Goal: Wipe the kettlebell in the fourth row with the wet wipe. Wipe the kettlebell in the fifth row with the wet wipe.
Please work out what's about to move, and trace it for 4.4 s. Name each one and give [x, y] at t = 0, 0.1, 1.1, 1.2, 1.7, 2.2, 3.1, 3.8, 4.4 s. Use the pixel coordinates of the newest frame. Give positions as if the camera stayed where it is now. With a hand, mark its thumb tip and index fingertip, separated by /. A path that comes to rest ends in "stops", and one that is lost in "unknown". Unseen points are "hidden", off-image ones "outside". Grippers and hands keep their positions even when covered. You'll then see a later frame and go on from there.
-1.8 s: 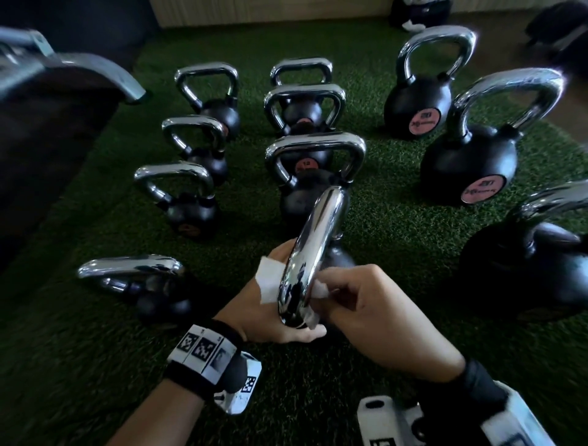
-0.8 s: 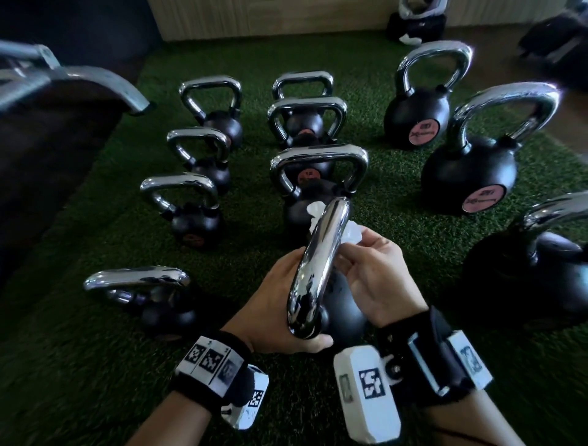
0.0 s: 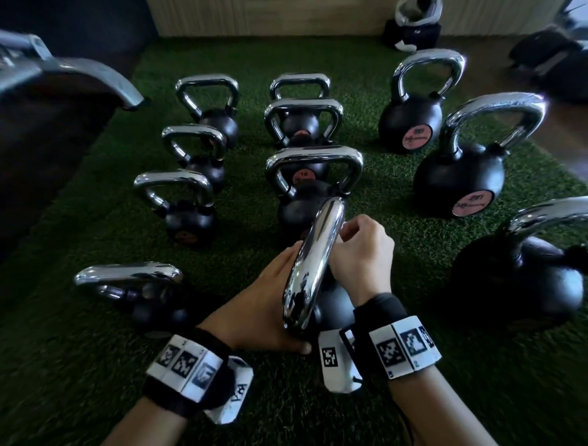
white wet wipe: [339, 238] [341, 236] [385, 259] [385, 261] [551, 297] outside outside outside outside
black kettlebell with chrome handle: [317, 287] [317, 285] [324, 278] [322, 279] [310, 269] stops
black kettlebell with chrome handle: [520, 267] [520, 267] [520, 267] [520, 267] [520, 267] [536, 261] [520, 267] [528, 263] [533, 264]
left hand: [316, 344]/[321, 245] [294, 322]/[312, 246] [285, 270]/[338, 208] [284, 269]/[339, 212] [507, 269]/[532, 198] [541, 284]/[493, 261] [529, 255]/[495, 267] [534, 259]/[513, 267] [527, 264]/[510, 263]
right hand: [337, 229]/[340, 235] [331, 231]/[338, 238] [343, 265]/[364, 260] [343, 266]/[369, 269] [525, 313]/[523, 284] outside outside outside outside

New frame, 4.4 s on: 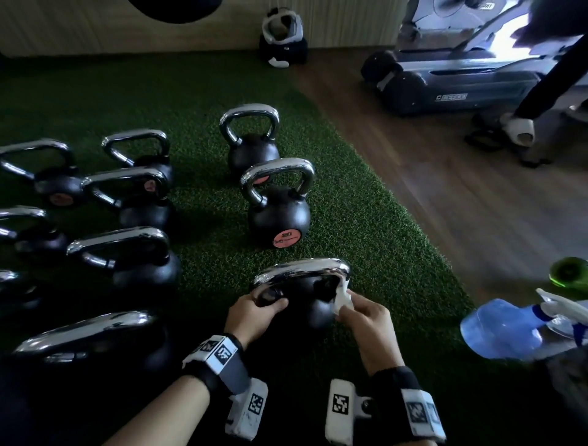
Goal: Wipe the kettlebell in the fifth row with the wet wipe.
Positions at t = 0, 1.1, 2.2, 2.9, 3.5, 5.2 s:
white wet wipe: [343, 294] [299, 257] [259, 302] [272, 262] [280, 264] [287, 333]
black kettlebell with chrome handle: [299, 297] [313, 297] [303, 298] [295, 293] stops
left hand: [287, 301]/[278, 302] [300, 257]/[301, 247] [262, 314]/[257, 306] [283, 265]/[273, 272] [282, 268]/[280, 263] [295, 331]/[295, 323]
right hand: [339, 307]/[332, 298] [311, 285]/[325, 281] [314, 287]/[323, 284] [313, 354]/[317, 343] [283, 305]/[302, 269] [285, 306]/[297, 280]

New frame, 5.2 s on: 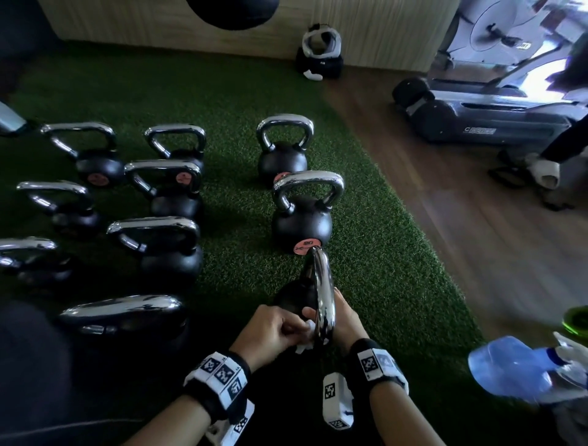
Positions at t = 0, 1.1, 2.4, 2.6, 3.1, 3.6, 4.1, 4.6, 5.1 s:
white wet wipe: [305, 338] [358, 280] [334, 259] [337, 245] [325, 259] [318, 293] [322, 287] [325, 281] [334, 259]
black kettlebell with chrome handle: [311, 302] [312, 305] [310, 297] [310, 294] [311, 292] [312, 284] [310, 291] stops
left hand: [313, 337]/[314, 330] [334, 366]/[299, 288] [314, 339]/[317, 273] [314, 335]/[314, 270] [311, 328]/[312, 261] [311, 323]/[316, 266] [314, 328]/[315, 280] [309, 335]/[307, 271] [311, 334]/[313, 269]
right hand: [303, 312]/[315, 288] [356, 286]/[363, 265] [330, 260]/[326, 267] [335, 253]/[334, 244] [330, 269]/[327, 258] [314, 299]/[315, 296] [316, 301]/[310, 299] [317, 291]/[309, 285] [324, 261]/[323, 258]

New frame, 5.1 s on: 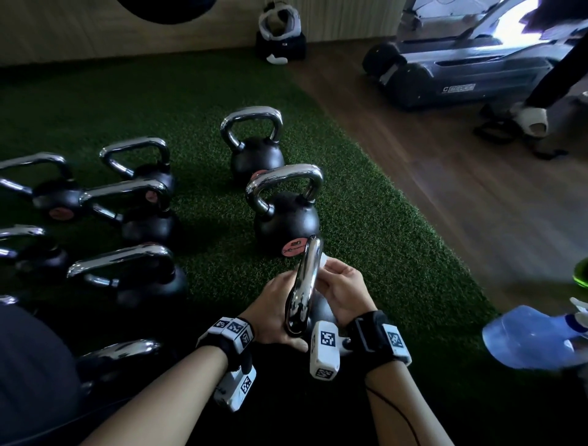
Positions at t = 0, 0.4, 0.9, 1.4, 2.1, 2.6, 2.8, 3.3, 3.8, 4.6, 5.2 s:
white wet wipe: [322, 261] [325, 250] [309, 249] [293, 249] [322, 255] [344, 259] [353, 261] [350, 176] [300, 160] [302, 158] [326, 183]
black kettlebell with chrome handle: [307, 296] [308, 297] [309, 300] [304, 302] [319, 302] [320, 303] [315, 294] stops
left hand: [312, 346]/[303, 273] [309, 345]/[297, 271] [311, 355]/[305, 275] [295, 285]/[300, 285] [300, 312]/[333, 265] [293, 307]/[293, 281] [268, 288]/[285, 274] [267, 233]/[254, 223] [289, 213]/[270, 216] [287, 213]/[270, 215] [287, 216]/[275, 211]
right hand: [311, 266]/[311, 262] [319, 260]/[324, 258] [318, 274]/[321, 276] [305, 268]/[292, 252] [354, 288]/[347, 273] [351, 283]/[347, 278] [356, 262]/[346, 260] [349, 184]/[343, 179] [300, 162]/[295, 153] [319, 170]/[307, 161] [331, 183]/[325, 189]

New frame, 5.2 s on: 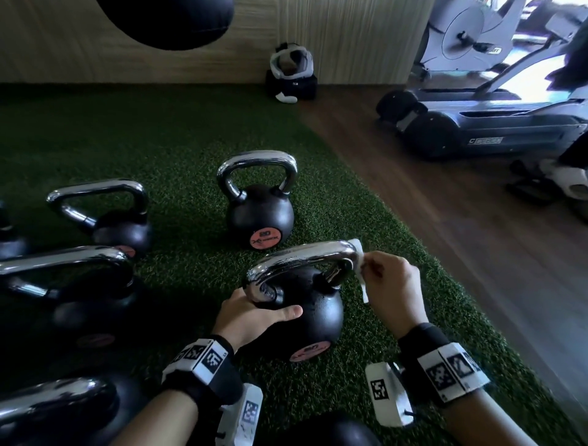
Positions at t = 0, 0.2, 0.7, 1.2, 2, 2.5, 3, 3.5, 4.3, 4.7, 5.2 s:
white wet wipe: [359, 265] [347, 302] [346, 297] [319, 280] [257, 260] [243, 289] [250, 304] [277, 263] [278, 237] [282, 234] [285, 266]
left hand: [301, 310]/[282, 297] [302, 311]/[277, 289] [326, 275]/[339, 278] [318, 275]/[327, 268] [249, 260]/[253, 245] [237, 293]/[241, 272] [264, 304]/[264, 299] [280, 259]/[278, 255] [281, 246]/[285, 232] [282, 245]/[281, 226] [288, 273]/[288, 267]
right hand: [366, 265]/[358, 275] [347, 291]/[348, 301] [349, 308]/[345, 296] [360, 269]/[377, 266] [316, 292]/[324, 283] [317, 293]/[323, 277] [318, 296]/[324, 275] [334, 341]/[326, 320] [297, 293]/[302, 272] stops

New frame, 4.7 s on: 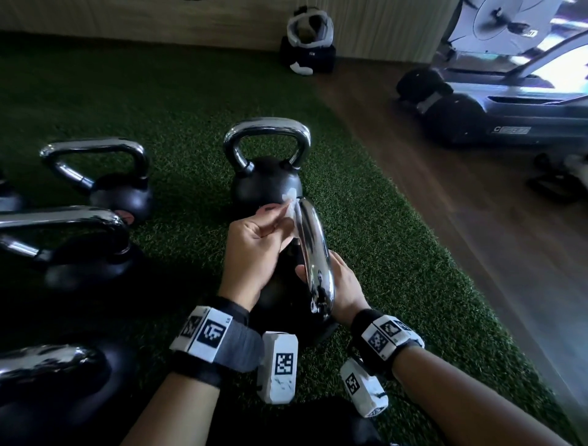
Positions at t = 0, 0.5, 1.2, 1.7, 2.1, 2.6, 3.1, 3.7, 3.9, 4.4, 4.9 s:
white wet wipe: [291, 210] [294, 244] [298, 306] [287, 216] [314, 210] [326, 232] [324, 210] [320, 184] [320, 177] [306, 200] [299, 241]
black kettlebell with chrome handle: [305, 274] [302, 276] [300, 276] [310, 276] [310, 276] [307, 278] [302, 271] [300, 259] [299, 256] [293, 248] [289, 252]
left hand: [290, 221]/[291, 200] [297, 251]/[297, 245] [303, 318]/[301, 308] [289, 222]/[283, 221] [295, 234]/[300, 211] [332, 312]/[290, 250] [325, 311]/[295, 244] [322, 294]/[301, 241] [323, 286]/[302, 237] [315, 267]/[297, 258] [310, 278]/[298, 267]
right hand: [301, 274]/[308, 253] [303, 271]/[308, 252] [301, 279]/[306, 254] [305, 240]/[303, 199] [319, 222]/[323, 200] [326, 238]/[330, 228] [315, 230]/[311, 225] [319, 193]/[318, 180] [323, 186]/[319, 173] [304, 215]/[307, 199] [298, 252]/[295, 245]

